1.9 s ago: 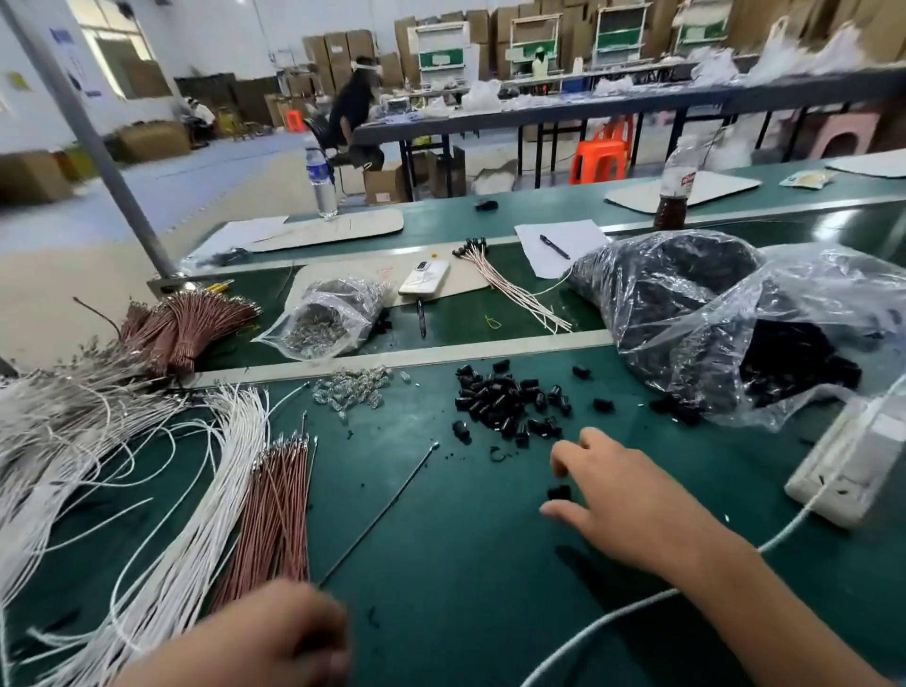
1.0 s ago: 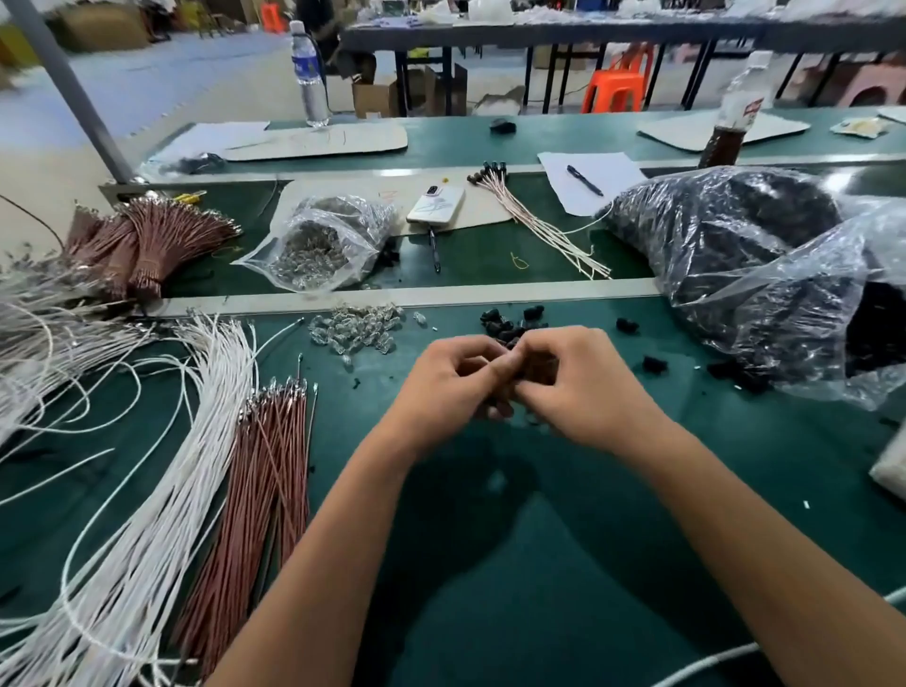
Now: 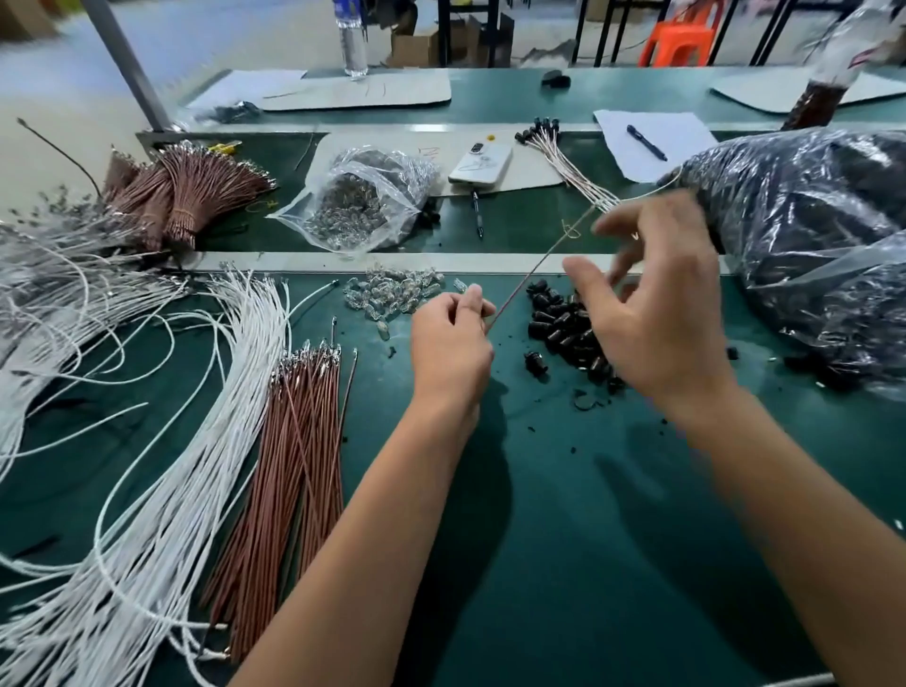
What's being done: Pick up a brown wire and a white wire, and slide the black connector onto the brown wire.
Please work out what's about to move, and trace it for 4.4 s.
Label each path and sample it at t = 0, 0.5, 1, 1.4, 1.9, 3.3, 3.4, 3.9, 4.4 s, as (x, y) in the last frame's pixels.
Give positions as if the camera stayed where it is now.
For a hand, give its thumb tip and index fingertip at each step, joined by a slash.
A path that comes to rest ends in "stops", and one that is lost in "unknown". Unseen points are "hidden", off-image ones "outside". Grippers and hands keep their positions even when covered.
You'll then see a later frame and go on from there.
brown wire with metal terminal: (541, 263) (644, 249) (684, 297) (676, 303) (681, 307) (687, 327) (685, 313) (559, 326) (488, 299)
black connector: hidden hidden (547, 327) (548, 327) (547, 324) (562, 328) (568, 330) (564, 326) hidden
left hand: (471, 290)/(489, 318) (546, 317)/(545, 325) (544, 335)/(530, 319) (550, 330)/(545, 323) (544, 320)/(547, 320) (562, 325)/(562, 318) (567, 328)/(564, 322) (582, 337)/(560, 309) (483, 279)/(480, 273)
right hand: (567, 261)/(594, 244) (562, 319)/(568, 322) (607, 308)/(624, 300) (609, 309)/(626, 301) (612, 305)/(628, 300) (591, 319)/(590, 316) (609, 304)/(593, 309) (583, 308)/(568, 315) (553, 376)/(566, 389)

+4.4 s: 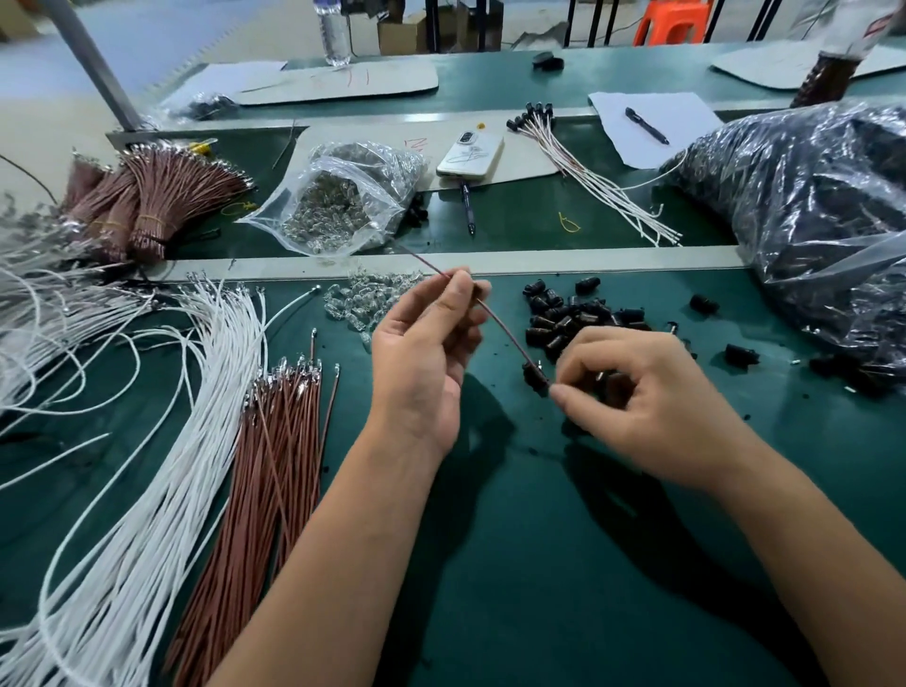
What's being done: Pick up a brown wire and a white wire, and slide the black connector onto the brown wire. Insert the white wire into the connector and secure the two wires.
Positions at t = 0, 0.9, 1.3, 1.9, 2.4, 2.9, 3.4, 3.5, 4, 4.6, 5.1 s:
brown wire with metal terminal: (481, 303) hidden hidden hidden (227, 353) (466, 309) (509, 446) (502, 469) (491, 485) (459, 450) (446, 465)
black connector: hidden hidden hidden hidden hidden hidden hidden (543, 349) (549, 362) (563, 358) (568, 350)
white wire with metal terminal: hidden hidden hidden (260, 353) (290, 204) (411, 386) (678, 243) (690, 242) (697, 251) (706, 252) (721, 262)
left hand: (473, 287)/(469, 280) (253, 341)/(243, 337) (252, 340)/(239, 335) (258, 369)/(243, 371) (263, 303)/(251, 295) (450, 148)/(446, 155) (535, 322)/(543, 309) (541, 354)/(542, 335) (551, 387)/(538, 345) (557, 372)/(552, 357) (559, 362)/(561, 348)
right hand: (555, 391)/(570, 407) (273, 319)/(263, 321) (251, 301)/(265, 319) (262, 336)/(279, 335) (326, 173)/(336, 162) (434, 315)/(422, 356) (622, 294)/(600, 302) (614, 308)/(610, 293) (597, 320)/(600, 305) (596, 323)/(603, 311) (594, 324)/(603, 315)

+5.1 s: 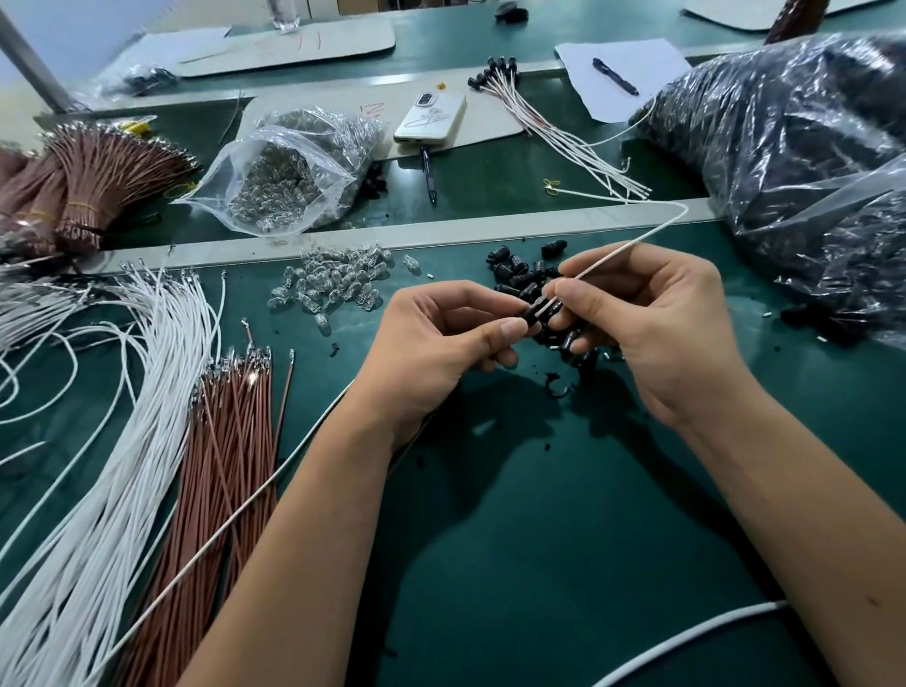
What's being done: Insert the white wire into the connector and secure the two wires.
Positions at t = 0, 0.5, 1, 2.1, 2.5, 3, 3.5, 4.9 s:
brown wire with metal terminal: (408, 448) (404, 458) (411, 458) (411, 461) (476, 385) (558, 289) (451, 402) (473, 391)
black connector: (529, 317) (529, 314) (530, 308) (537, 303) (535, 304) (533, 305) (541, 313) (550, 315)
white wire with metal terminal: (682, 211) (682, 234) (681, 233) (687, 228) (688, 231) (684, 234) (679, 223) (641, 223)
left hand: (520, 331)/(522, 317) (521, 326)/(519, 310) (527, 324)/(518, 306) (538, 326)/(527, 304) (524, 327)/(516, 324) (526, 318)/(520, 309) (531, 328)/(530, 317) (539, 327)/(546, 315)
right hand: (555, 288)/(564, 278) (566, 293)/(562, 298) (568, 288)/(568, 298) (553, 298)/(547, 298) (558, 299)/(552, 299) (572, 265)/(554, 305) (569, 281)/(577, 324) (587, 247)/(582, 333)

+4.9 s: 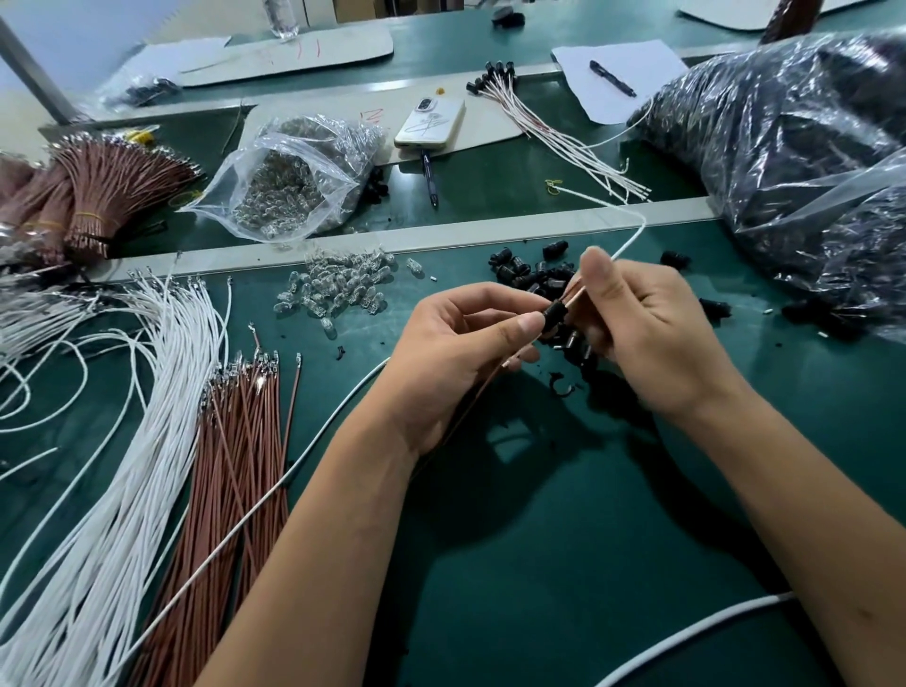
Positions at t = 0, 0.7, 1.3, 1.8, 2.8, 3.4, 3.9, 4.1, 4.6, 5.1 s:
brown wire with metal terminal: (478, 391) (508, 440) (482, 418) (462, 406) (488, 437) (501, 424) (513, 430) (520, 425) (523, 426) (506, 421)
black connector: (553, 314) (513, 288) (452, 250) (428, 255) (507, 280) (506, 275) (496, 295) (502, 304) stops
white wire with metal terminal: (641, 222) (516, 182) (459, 260) (475, 355) (539, 430) (563, 459) (575, 466) (579, 465) (581, 462) (572, 465)
left hand: (543, 327)/(550, 315) (518, 309)/(513, 291) (463, 270)/(458, 253) (438, 267)/(435, 258) (511, 303)/(507, 280) (509, 296)/(510, 263) (488, 285)/(490, 278) (496, 295)/(498, 293) (504, 292)/(505, 292) (495, 281)/(498, 279)
right hand: (588, 247)/(585, 332) (510, 324)/(522, 353) (482, 357)/(499, 392) (481, 381)/(509, 419) (500, 330)/(532, 372) (505, 324)/(517, 356) (503, 341)/(520, 367) (505, 339)/(525, 363) (505, 339)/(527, 360) (504, 342)/(521, 369)

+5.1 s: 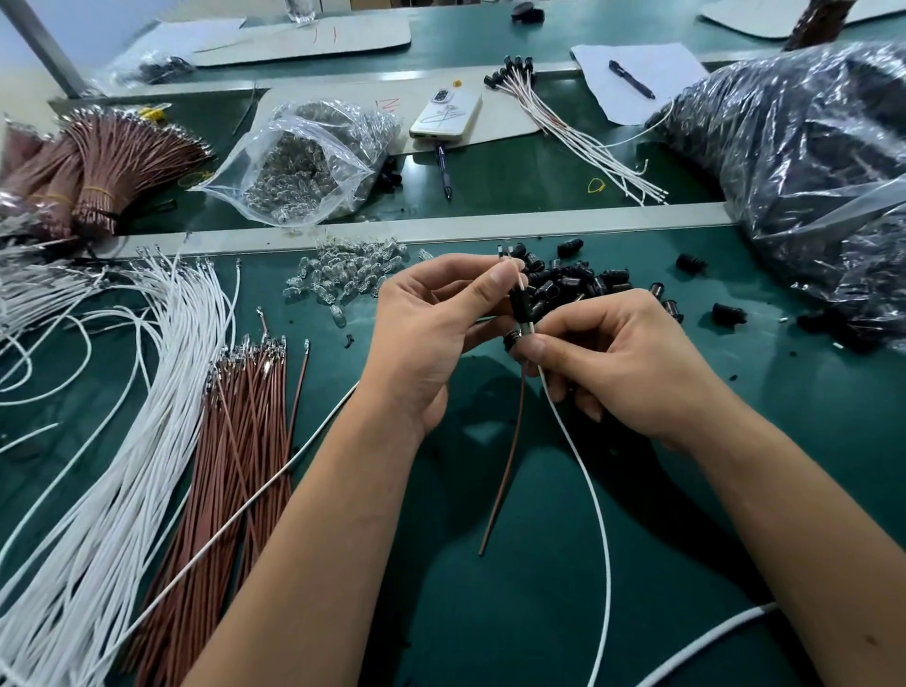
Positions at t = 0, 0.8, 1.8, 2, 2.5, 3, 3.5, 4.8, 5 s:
brown wire with metal terminal: (518, 418) (529, 413) (534, 409) (538, 406) (546, 401) (538, 393) stops
black connector: (520, 303) (517, 295) (520, 294) (520, 291) (515, 287) (506, 275) (515, 271) (531, 276) (527, 283)
left hand: (515, 275)/(516, 273) (505, 271)/(505, 271) (513, 291)/(506, 275) (511, 289)/(506, 271) (508, 287)/(493, 271) (500, 287)/(485, 269) (517, 290)/(489, 263) (535, 304)/(525, 247) (540, 315)/(537, 274)
right hand: (519, 338)/(534, 366) (536, 334)/(521, 367) (534, 323)/(528, 347) (538, 318)/(531, 344) (537, 319)/(531, 343) (534, 328)/(527, 348) (524, 329)/(519, 337) (540, 309)/(534, 307) (542, 311)/(530, 306)

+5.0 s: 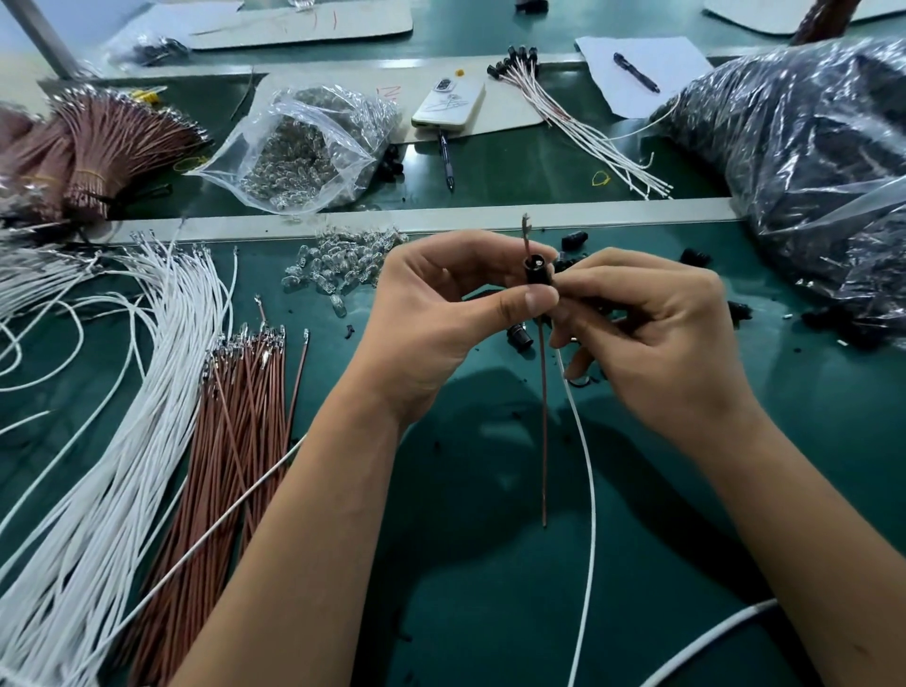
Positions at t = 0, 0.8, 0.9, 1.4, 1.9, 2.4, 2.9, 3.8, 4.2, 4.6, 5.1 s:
brown wire with metal terminal: (544, 382) (547, 396) (547, 400) (543, 405) (554, 402) (552, 406) (570, 401) (577, 393) (575, 398) stops
black connector: (537, 272) (540, 282) (534, 280) (519, 275) (517, 272) (510, 275) (538, 261) (551, 271) stops
white wire with metal terminal: (589, 465) (585, 479) (596, 481) (632, 483) (633, 474) (615, 474) (606, 466) (596, 475) (595, 483) (593, 486) (591, 489)
left hand: (549, 306)/(547, 263) (554, 321)/(540, 284) (547, 315)/(536, 281) (528, 284)/(514, 287) (537, 279)/(507, 285) (554, 274)/(499, 281) (558, 287)/(540, 277) (565, 306)/(546, 268) (572, 309)/(554, 262) (575, 316)/(555, 263) (572, 314)/(546, 267)
right hand: (549, 302)/(537, 297) (544, 304)/(537, 307) (543, 307)/(536, 312) (538, 313)/(546, 355) (540, 311)/(551, 351) (537, 312)/(524, 318) (547, 297)/(544, 306) (558, 293)/(549, 291) (570, 289)/(555, 278) (571, 292)/(556, 288) (570, 288)/(556, 275)

